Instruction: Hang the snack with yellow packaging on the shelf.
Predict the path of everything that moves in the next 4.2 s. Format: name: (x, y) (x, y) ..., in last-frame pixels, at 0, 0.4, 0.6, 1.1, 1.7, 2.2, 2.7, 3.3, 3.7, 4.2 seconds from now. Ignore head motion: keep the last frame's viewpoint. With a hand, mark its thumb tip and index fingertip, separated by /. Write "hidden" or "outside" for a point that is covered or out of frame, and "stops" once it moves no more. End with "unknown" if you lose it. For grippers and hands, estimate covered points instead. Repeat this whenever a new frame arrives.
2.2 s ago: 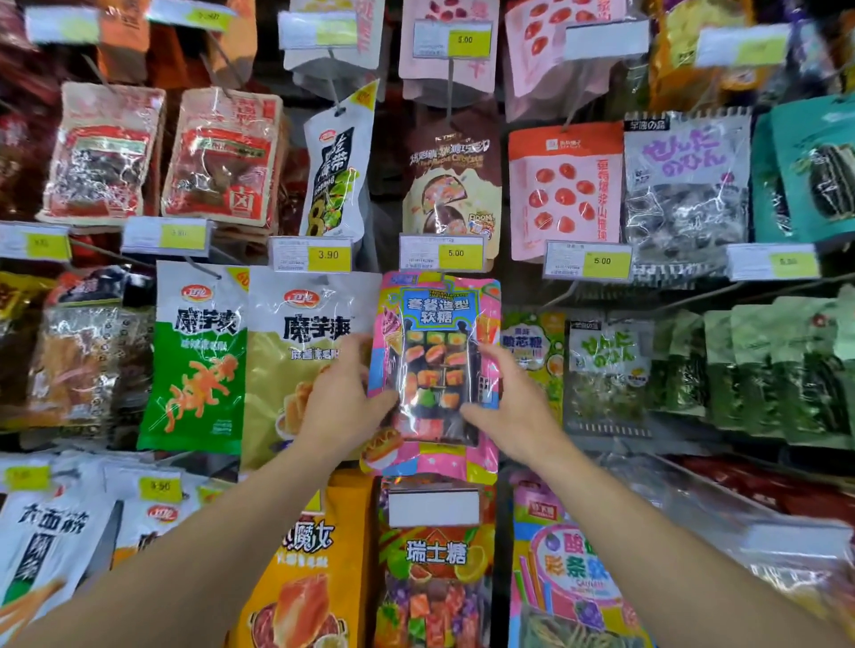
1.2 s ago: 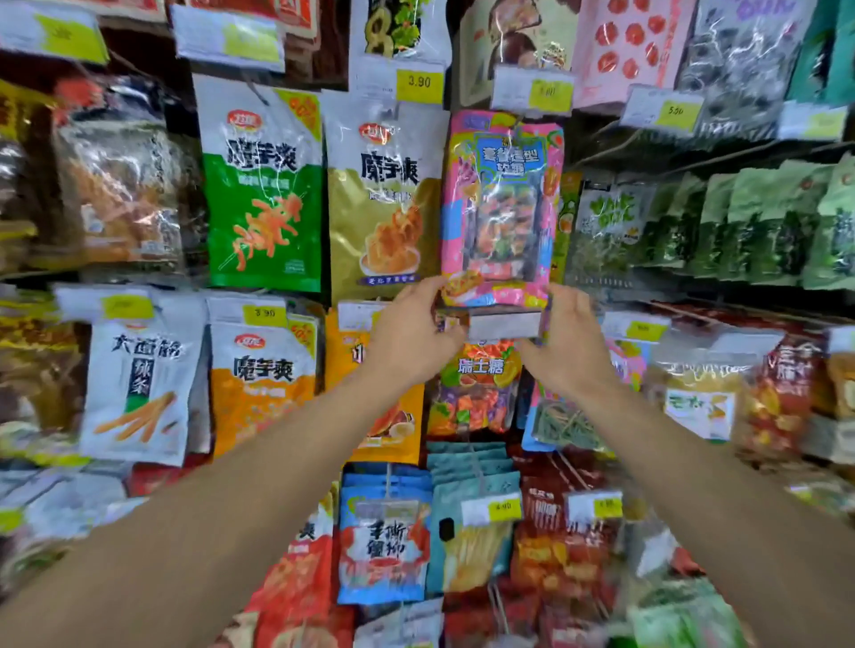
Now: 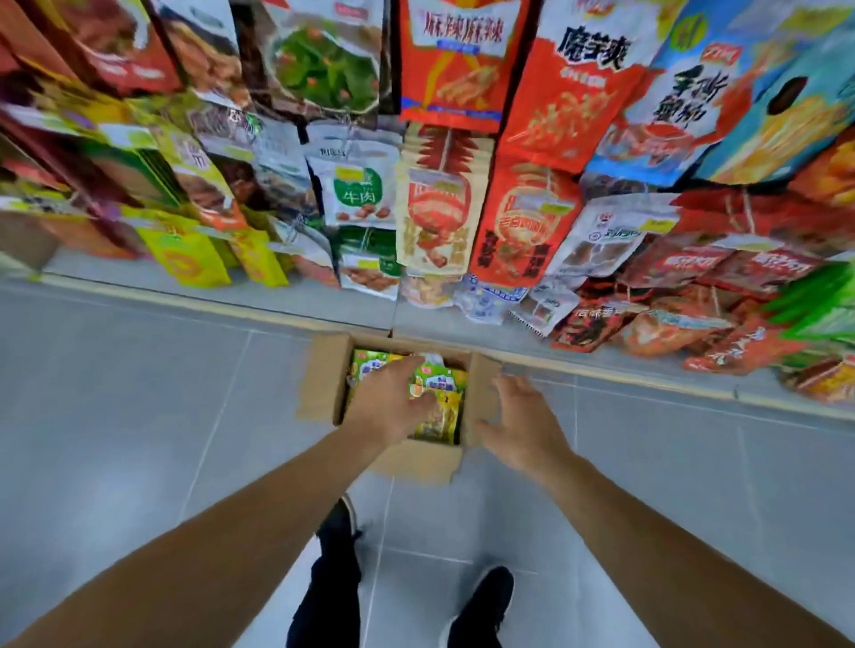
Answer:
yellow-green sour candy bag: (436, 413) (436, 413) (436, 413) (404, 411) (412, 422) (412, 389) (393, 348) (466, 310) (803, 327) hidden
left hand: (429, 393)/(422, 358) (342, 383)/(340, 364) (341, 395)/(341, 383) (370, 409)/(366, 400) (383, 409)/(377, 408) (377, 387)/(364, 380) (362, 356)/(364, 363) (413, 331)/(411, 340) outside/(792, 418) unknown
right hand: (476, 423)/(492, 387) (392, 411)/(403, 388) (385, 419)/(396, 400) (411, 423)/(416, 405) (424, 424)/(428, 402) (416, 400)/(417, 397) (393, 363)/(396, 356) (458, 342)/(478, 338) outside unknown

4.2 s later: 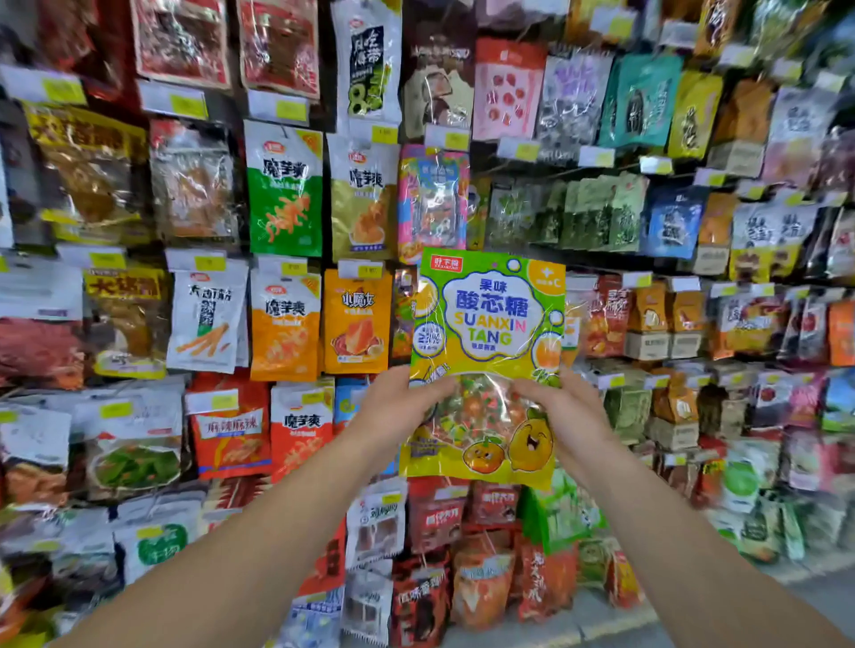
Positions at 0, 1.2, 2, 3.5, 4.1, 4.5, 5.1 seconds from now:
yellow-green sour candy bag: (486, 367) (495, 229) (525, 210) (520, 215) (509, 213) (517, 211) (507, 216)
left hand: (457, 377)/(451, 382) (479, 218)/(480, 217) (504, 197)/(503, 200) (499, 231)/(495, 205) (493, 247)/(496, 214) (501, 245)/(499, 214) (474, 324)/(465, 307)
right hand: (503, 379)/(515, 365) (525, 189)/(535, 172) (543, 143)/(539, 139) (510, 222)/(530, 190) (504, 225)/(519, 198) (510, 231)/(524, 203) (485, 340)/(494, 314)

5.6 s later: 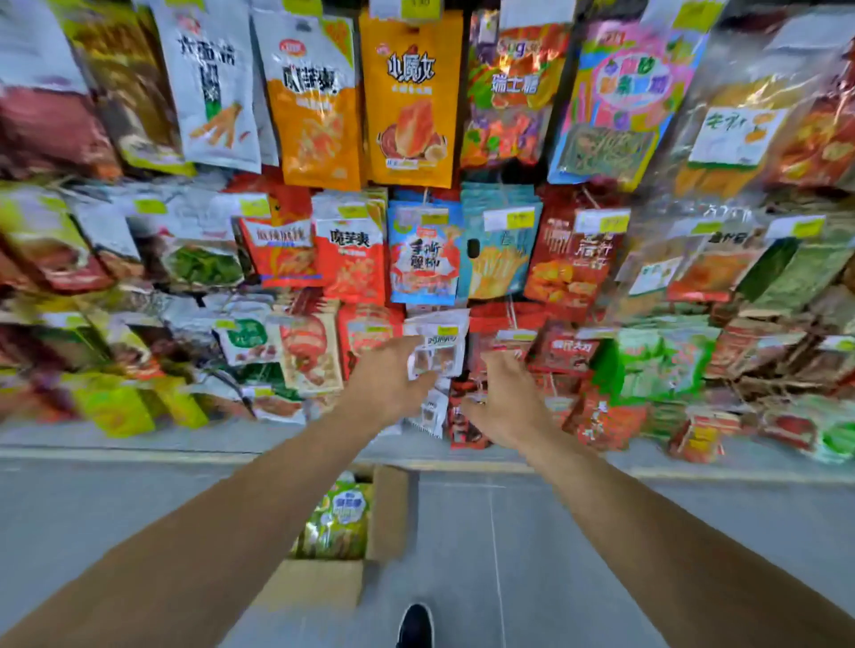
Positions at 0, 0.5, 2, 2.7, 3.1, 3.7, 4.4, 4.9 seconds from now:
yellow-green sour candy bag: (339, 520) (339, 520) (339, 520) (305, 496) (277, 452) (296, 395) (549, 183) outside
left hand: (435, 373)/(424, 342) (281, 484)/(281, 456) (326, 532)/(323, 533) (282, 510)/(282, 514) (249, 456)/(255, 463) (256, 388)/(257, 403) (501, 160)/(479, 195) outside
right hand: (460, 401)/(480, 360) (331, 501)/(349, 465) (336, 537)/(350, 525) (308, 502)/(320, 502) (287, 460)/(295, 455) (310, 389)/(335, 386) (590, 179)/(613, 191) outside

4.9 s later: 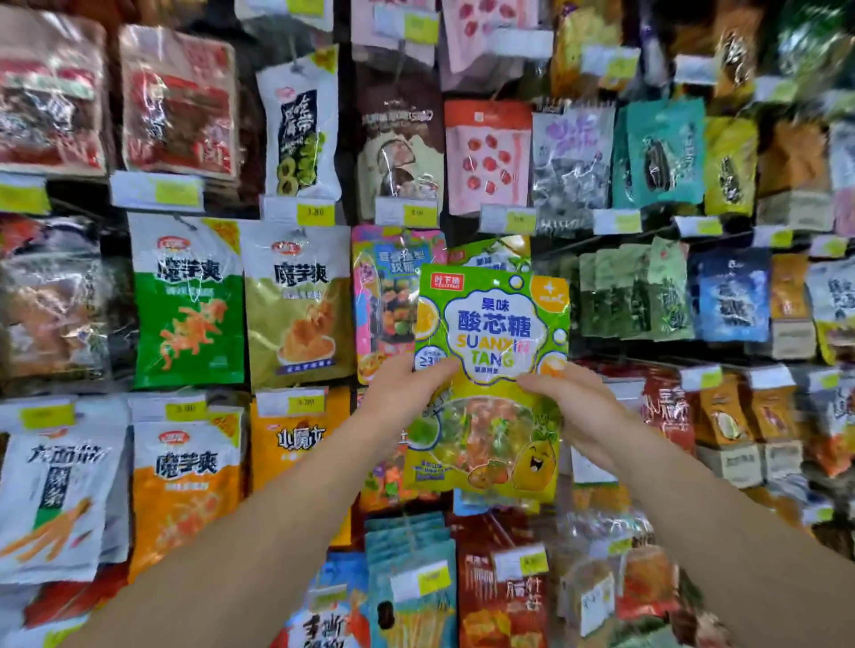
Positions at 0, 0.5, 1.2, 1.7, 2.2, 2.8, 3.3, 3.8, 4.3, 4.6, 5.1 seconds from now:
yellow-green sour candy bag: (488, 382) (491, 350) (514, 309) (515, 302) (510, 306) (511, 306) (500, 305) (495, 299) (498, 318) (498, 318) hidden
price tag holder with yellow label: (508, 219) (508, 219) (514, 203) (509, 205) (513, 215) (510, 219) (510, 219) (510, 219) (510, 219) hidden hidden
left hand: (463, 352)/(453, 371) (476, 310)/(472, 311) (495, 265)/(486, 273) (494, 258)/(484, 267) (490, 264)/(479, 275) (482, 319)/(474, 275) (483, 327)/(494, 288) (491, 325)/(493, 288) (489, 416)/(472, 372) (422, 620)/(400, 558) outside
right hand: (511, 384)/(513, 374) (523, 286)/(540, 271) (534, 210)/(534, 199) (536, 213)/(534, 203) (540, 233)/(537, 215) (516, 329)/(526, 280) (507, 331)/(516, 284) (508, 335)/(522, 290) (499, 431)/(512, 383) (451, 643)/(462, 558) outside

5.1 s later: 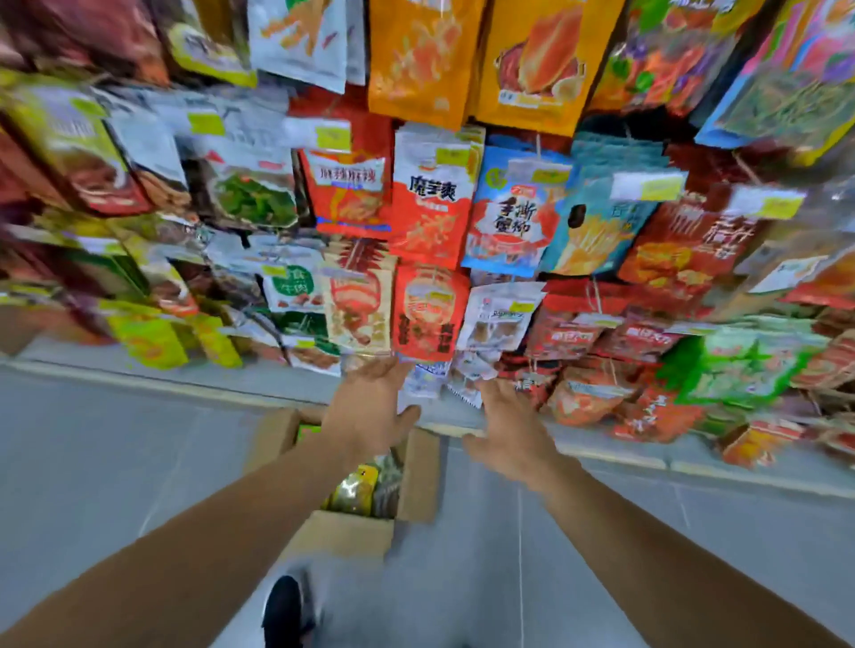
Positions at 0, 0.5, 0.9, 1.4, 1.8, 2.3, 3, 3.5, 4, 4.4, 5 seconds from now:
yellow-green sour candy bag: (310, 436) (310, 436) (310, 436) (310, 436) (313, 457) (329, 446) (302, 357) (377, 276) (704, 133) outside outside
left hand: (419, 403)/(412, 355) (266, 422)/(269, 396) (270, 439)/(267, 434) (294, 469)/(292, 466) (303, 475)/(296, 472) (315, 461)/(313, 467) (276, 371)/(271, 374) (318, 291)/(309, 300) (684, 148)/(633, 185) outside outside
right hand: (463, 434)/(477, 386) (310, 449)/(331, 419) (305, 471)/(324, 455) (315, 490)/(330, 480) (324, 479)/(329, 478) (344, 468)/(343, 466) (312, 376)/(326, 382) (394, 302)/(410, 298) (813, 163)/(838, 157) outside outside

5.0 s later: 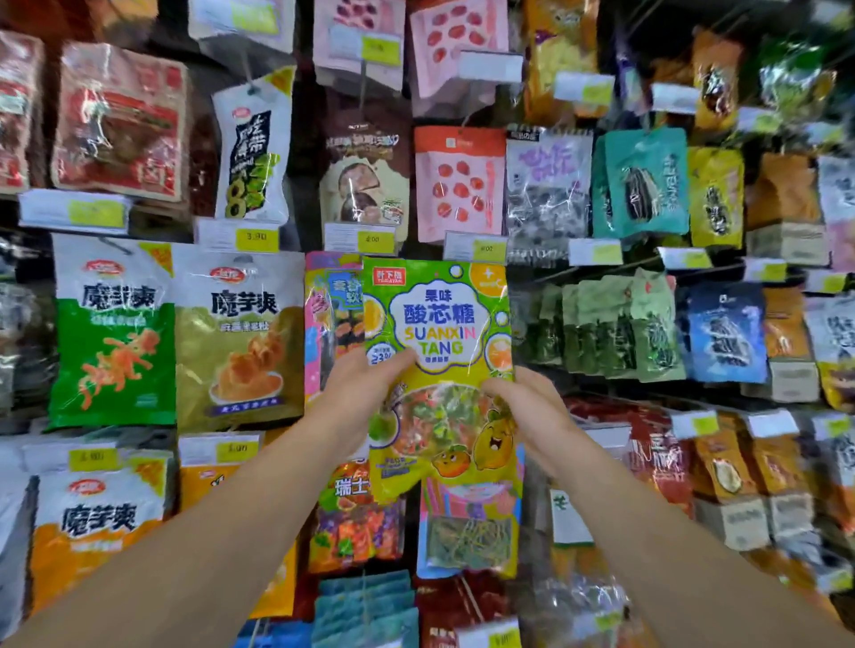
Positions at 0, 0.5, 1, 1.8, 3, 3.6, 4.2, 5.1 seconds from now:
yellow-green sour candy bag: (438, 378) (451, 371) (459, 352) (457, 344) (465, 344) (478, 344) (467, 343) (457, 341)
price tag holder with yellow label: (476, 249) (476, 249) (475, 242) (478, 231) (478, 239) (476, 248) stops
left hand: (415, 353)/(411, 356) (438, 348)/(426, 360) (465, 318)/(430, 329) (448, 307)/(419, 316) (450, 308)/(433, 325) (458, 345)/(429, 311) (464, 376)/(471, 330) (434, 437)/(430, 391)
right hand: (473, 386)/(483, 386) (498, 297)/(517, 264) (506, 259)/(498, 241) (513, 233)/(504, 231) (511, 250)/(502, 238) (489, 359)/(505, 328) (482, 363)/(493, 326) (466, 430)/(484, 393)

